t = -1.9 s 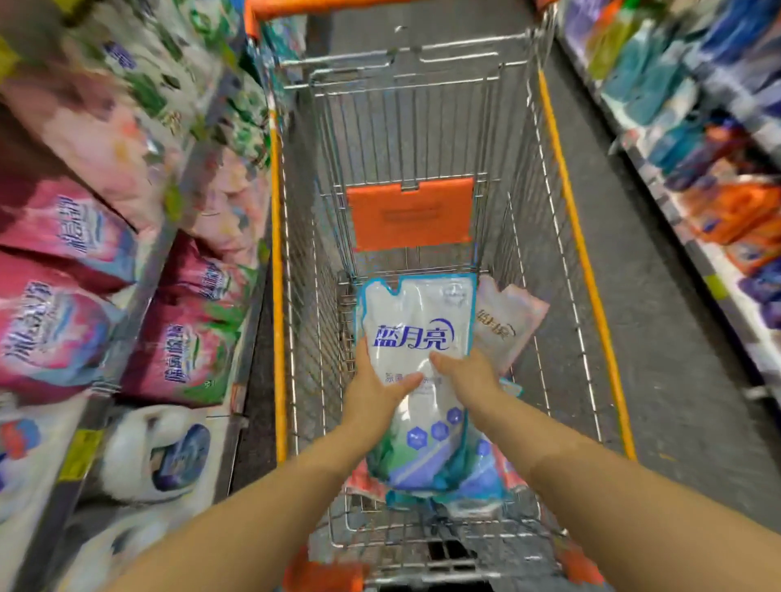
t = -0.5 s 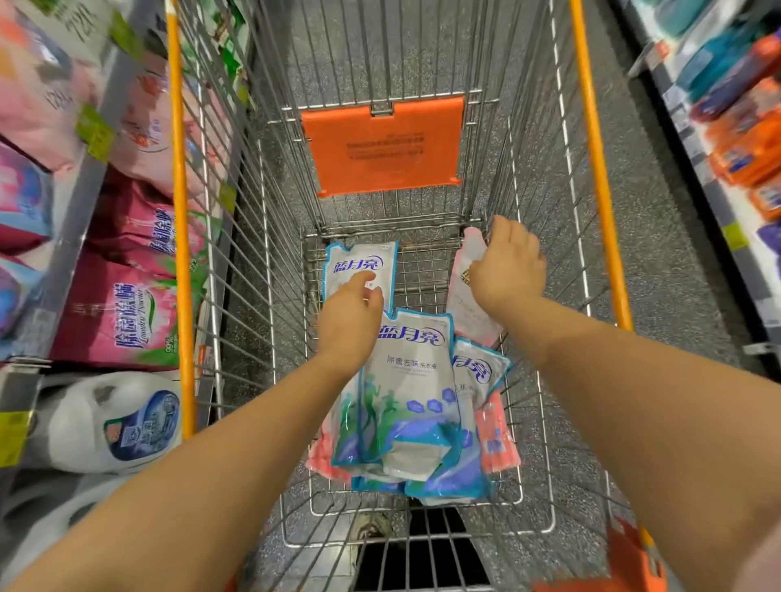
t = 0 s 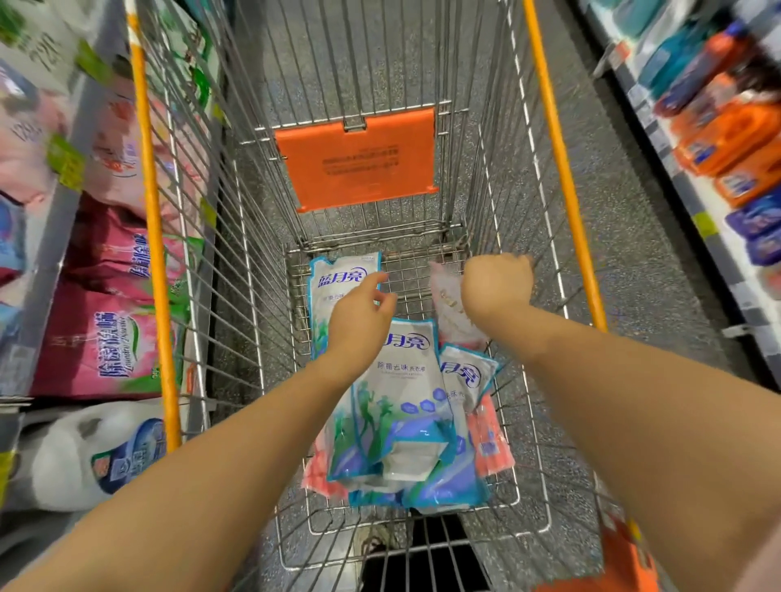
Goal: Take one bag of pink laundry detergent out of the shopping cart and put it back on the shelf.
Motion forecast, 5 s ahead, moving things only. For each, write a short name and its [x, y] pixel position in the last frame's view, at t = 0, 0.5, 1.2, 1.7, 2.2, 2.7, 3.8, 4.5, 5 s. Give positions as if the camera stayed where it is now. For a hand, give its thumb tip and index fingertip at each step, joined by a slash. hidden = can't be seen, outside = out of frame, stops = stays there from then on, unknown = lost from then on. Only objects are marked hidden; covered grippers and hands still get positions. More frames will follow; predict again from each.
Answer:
pink detergent refill pouch: [459, 305] [418, 268] hidden hidden hidden hidden hidden hidden hidden
left hand: [390, 291]/[386, 271] [420, 234]/[370, 186] unknown
right hand: [480, 274]/[481, 290] [462, 127]/[451, 145] unknown

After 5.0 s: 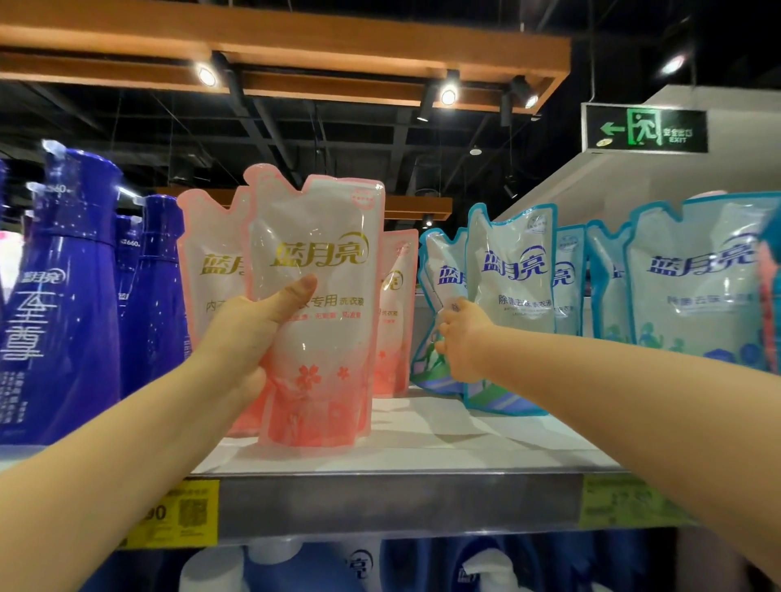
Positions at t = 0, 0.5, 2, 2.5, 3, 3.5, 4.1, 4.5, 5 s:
pink detergent refill pouch: [317, 310] [316, 311] [350, 317] [351, 322] [348, 321] [353, 315] [383, 316] stops
left hand: [318, 271]/[312, 281] [317, 271]/[313, 282] [351, 284]/[341, 296] [348, 289]/[347, 297] [346, 290]/[346, 296] [361, 364]/[360, 355] [388, 355]/[359, 373] [378, 350]/[349, 371] [387, 322]/[340, 304]
right hand: [452, 356]/[436, 332] [436, 340]/[424, 327] [406, 323]/[401, 319] unknown

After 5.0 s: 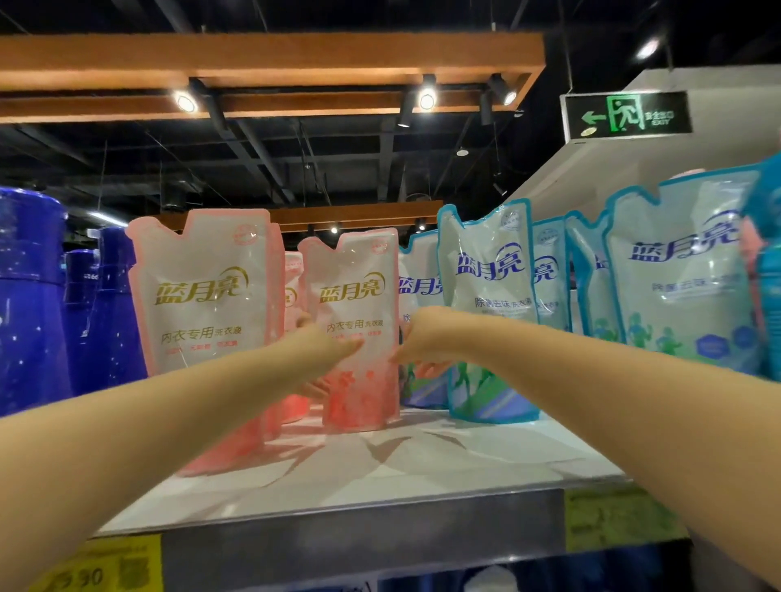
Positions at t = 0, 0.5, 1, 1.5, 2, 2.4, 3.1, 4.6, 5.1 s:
blue and white detergent pouch: [489, 311] [489, 311] [492, 314] [559, 309] [564, 308] [570, 307] stops
blue and white detergent pouch: [423, 315] [423, 315] [423, 315] [423, 315] [423, 315] [440, 317] [436, 320] [454, 321] [451, 319]
left hand: [362, 336]/[314, 321] [501, 320]/[472, 320] [494, 335]/[476, 327] [566, 326]/[543, 316] [575, 337]/[549, 328] [476, 338]/[472, 336] [445, 322]/[420, 303] [459, 345]/[431, 313] [462, 352]/[433, 317]
right hand: [390, 352]/[399, 351] [521, 271]/[562, 244] [501, 346]/[523, 329] [574, 343]/[605, 332] [587, 336]/[620, 308] [592, 275]/[591, 250] [435, 314]/[479, 282] [491, 261]/[462, 315] [446, 334]/[451, 340]

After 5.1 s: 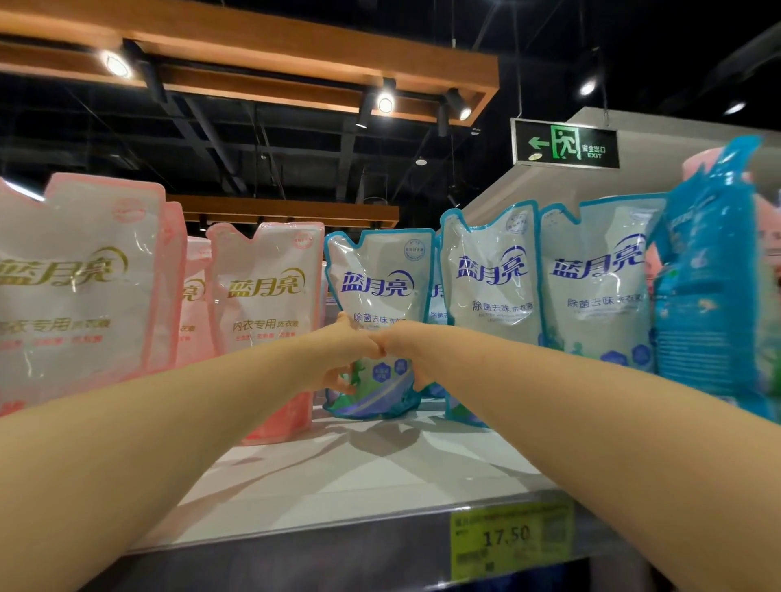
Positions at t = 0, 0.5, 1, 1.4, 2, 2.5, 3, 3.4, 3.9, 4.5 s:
blue and white detergent pouch: [720, 287] [720, 287] [720, 287] [720, 287] [720, 287] [726, 305] outside hidden hidden hidden
left hand: [383, 359]/[359, 320] [397, 365]/[354, 312] [422, 348]/[384, 302] [468, 334]/[440, 302] [778, 320]/[672, 279] outside/[734, 288] outside unknown
right hand: [369, 339]/[377, 346] [375, 338]/[395, 343] [428, 346]/[441, 326] [523, 314]/[508, 297] outside [743, 305]/[712, 289] outside unknown

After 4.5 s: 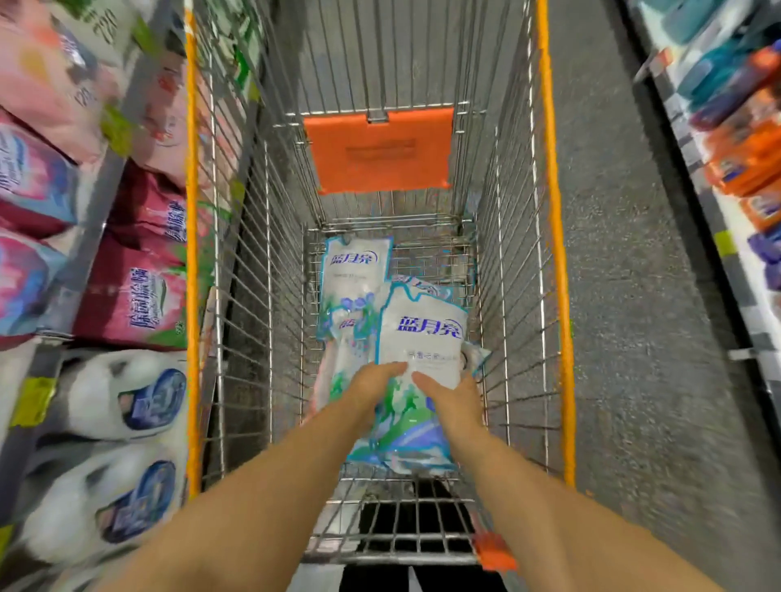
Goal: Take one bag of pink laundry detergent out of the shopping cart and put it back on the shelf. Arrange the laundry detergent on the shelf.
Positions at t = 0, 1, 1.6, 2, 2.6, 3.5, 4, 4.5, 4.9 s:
blue and white detergent pouch: [415, 372] outside hidden hidden hidden hidden hidden hidden hidden
left hand: [409, 368]/[410, 371] outside/[4, 419] unknown
right hand: [411, 381]/[427, 367] [143, 304]/[155, 287] unknown

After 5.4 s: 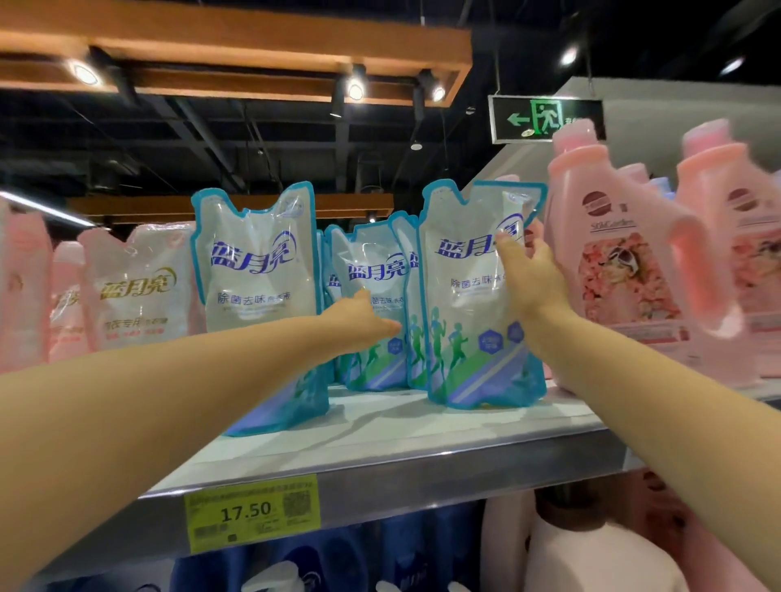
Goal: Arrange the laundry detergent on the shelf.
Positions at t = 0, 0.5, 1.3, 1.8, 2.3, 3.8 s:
blue and white detergent pouch: [482, 295] [477, 295] [478, 297] [483, 295] [480, 294] [429, 300]
blue and white detergent pouch: [412, 299] [410, 292] [412, 281] [401, 301] [391, 301] [358, 297]
left hand: [398, 322]/[369, 289] [410, 305]/[418, 309] [409, 308]/[414, 314] [373, 310]/[372, 312] [348, 314]/[335, 301] [354, 272]/[366, 280]
right hand: [498, 231]/[516, 240] [510, 213]/[482, 249] [493, 240]/[488, 257] [492, 242]/[491, 263] [479, 260]/[487, 258] [491, 253]/[466, 266]

